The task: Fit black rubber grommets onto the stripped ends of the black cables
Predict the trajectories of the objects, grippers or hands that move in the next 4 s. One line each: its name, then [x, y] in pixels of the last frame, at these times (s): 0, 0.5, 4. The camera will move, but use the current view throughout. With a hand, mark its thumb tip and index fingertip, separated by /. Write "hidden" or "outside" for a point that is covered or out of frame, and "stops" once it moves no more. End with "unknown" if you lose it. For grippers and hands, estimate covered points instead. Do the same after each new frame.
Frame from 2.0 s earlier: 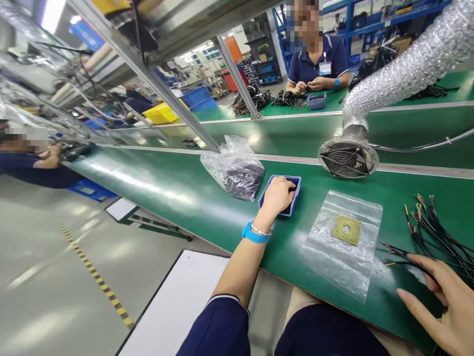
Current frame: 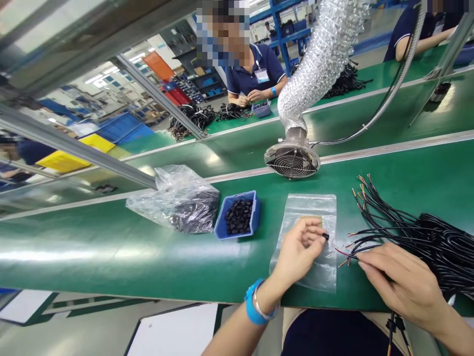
black rubber grommet: [326, 236] [335, 250] [358, 272]
black cable with stripped ends: [357, 257] [362, 254] [361, 271]
left hand: [323, 239]/[321, 224] [337, 251]/[329, 242] [369, 290]/[367, 274]
right hand: [368, 264]/[358, 261] [372, 260]/[366, 259] [369, 276]/[364, 276]

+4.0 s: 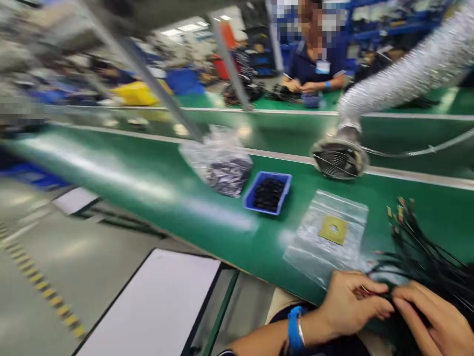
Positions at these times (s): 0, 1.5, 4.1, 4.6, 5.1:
black rubber grommet: hidden hidden [325, 224] [343, 239] [363, 257]
black cable with stripped ends: hidden [378, 274] hidden [391, 285] [402, 285]
left hand: [405, 319]/[394, 301] [302, 215]/[306, 212] [327, 225]/[328, 219] [341, 233]/[350, 224] [366, 260]/[359, 251]
right hand: [404, 304]/[395, 302] [377, 288]/[377, 280] unknown

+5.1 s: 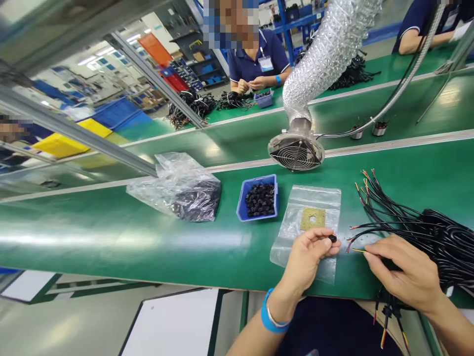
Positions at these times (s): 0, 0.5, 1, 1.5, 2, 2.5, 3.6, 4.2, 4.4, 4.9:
black rubber grommet: [333, 238] [310, 225] [316, 223] [347, 249] [359, 257] [367, 266] [368, 264] [373, 266] hidden hidden
black cable with stripped ends: [367, 251] [360, 254] [362, 254] [365, 252] [369, 257] [372, 267] [372, 265] [377, 267] [389, 296] hidden
left hand: [333, 240]/[330, 234] [307, 228]/[313, 222] [315, 229]/[321, 219] [351, 253]/[345, 245] [361, 260]/[358, 250] [368, 272]/[369, 264] [375, 270]/[373, 261] [380, 274]/[378, 263] [389, 291]/[377, 255] [361, 258]/[368, 238]
right hand: [369, 253]/[367, 254] [364, 257]/[362, 257] [365, 255]/[363, 254] [367, 254]/[365, 253] [373, 260]/[368, 255] [376, 266]/[375, 272] [376, 265]/[374, 272] [383, 265]/[382, 276] [388, 280]/[390, 295] [398, 251]/[392, 254]

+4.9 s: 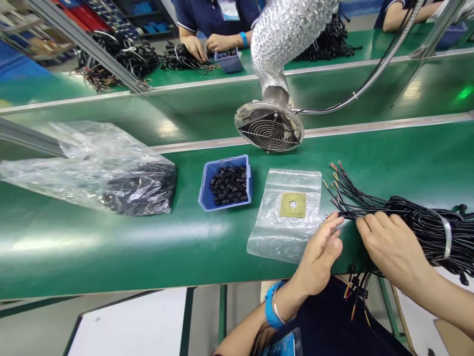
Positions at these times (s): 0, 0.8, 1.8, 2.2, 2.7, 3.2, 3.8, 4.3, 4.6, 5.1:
black rubber grommet: hidden hidden [288, 209] [292, 211] [320, 237] [319, 238] [326, 243] [327, 241] [327, 241] [328, 246]
black cable with stripped ends: hidden [336, 241] [340, 246] [344, 244] [353, 244] [352, 248] [354, 252] [355, 249] [356, 251] [358, 252]
left hand: [340, 240]/[346, 220] [259, 216]/[262, 203] [287, 212]/[296, 208] [292, 217]/[299, 204] [321, 240]/[321, 230] [320, 241]/[319, 231] [330, 250]/[327, 239] [330, 248]/[324, 238] [328, 248]/[322, 236] [331, 252]/[326, 240]
right hand: [372, 229]/[366, 232] [338, 251]/[337, 243] [341, 251]/[334, 246] [342, 249]/[339, 247] [348, 244]/[348, 248] [346, 246]/[346, 251] [350, 250]/[353, 258] [349, 251]/[349, 255] [352, 253]/[350, 257] [351, 254]/[351, 260]

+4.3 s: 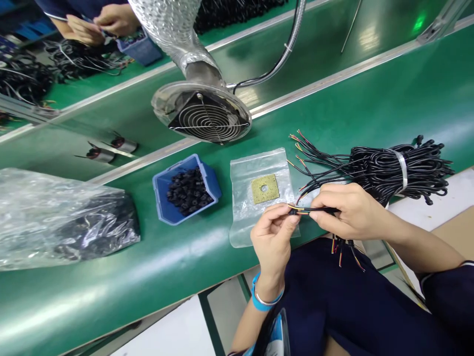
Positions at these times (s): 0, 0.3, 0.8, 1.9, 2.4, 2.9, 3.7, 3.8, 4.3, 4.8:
black rubber grommet: [293, 212] [293, 212] [295, 216] hidden hidden [314, 219] [316, 214] [316, 213] hidden hidden
black cable with stripped ends: [320, 210] [322, 211] [322, 211] [315, 215] [320, 212] [320, 216] [322, 212] [322, 212] [326, 230] hidden
left hand: [298, 217]/[290, 210] [296, 217]/[288, 209] [299, 220]/[293, 211] [321, 225]/[312, 216] [320, 227]/[317, 210] [326, 223]/[324, 221] [327, 218]/[322, 214] [325, 217]/[322, 213] [309, 232]/[286, 193] [193, 190]/[199, 188]

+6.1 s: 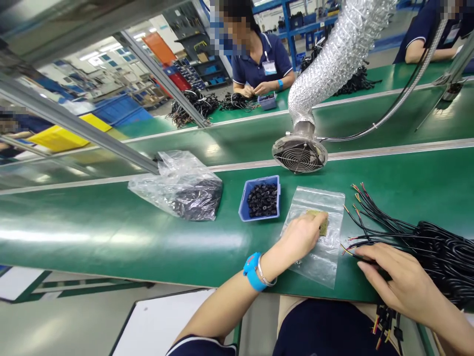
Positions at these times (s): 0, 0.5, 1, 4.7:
black cable with stripped ends: [360, 257] [371, 254] [367, 256] hidden
left hand: [312, 229]/[325, 216] [345, 250]/[342, 242] [342, 249]/[338, 240] unknown
right hand: [364, 264]/[354, 253] [373, 255]/[366, 253] [370, 260]/[363, 258] unknown

